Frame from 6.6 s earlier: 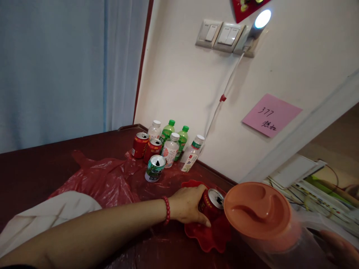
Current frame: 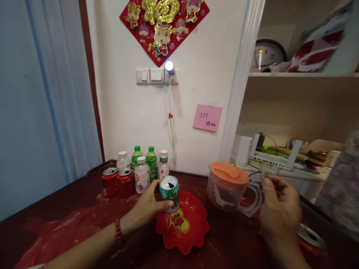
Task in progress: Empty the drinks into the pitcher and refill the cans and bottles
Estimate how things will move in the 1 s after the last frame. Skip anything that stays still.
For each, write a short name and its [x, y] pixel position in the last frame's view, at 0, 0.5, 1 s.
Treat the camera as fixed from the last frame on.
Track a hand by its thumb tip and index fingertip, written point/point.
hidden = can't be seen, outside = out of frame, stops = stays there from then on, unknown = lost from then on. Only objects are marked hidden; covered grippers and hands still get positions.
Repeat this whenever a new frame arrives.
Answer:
green drink can: [169, 194] [179, 204] [178, 206]
left hand: [173, 202]/[169, 182] [180, 218]/[177, 198] [178, 223]/[181, 197]
right hand: [267, 180]/[268, 177] [257, 189]/[250, 193] [254, 189]/[256, 202]

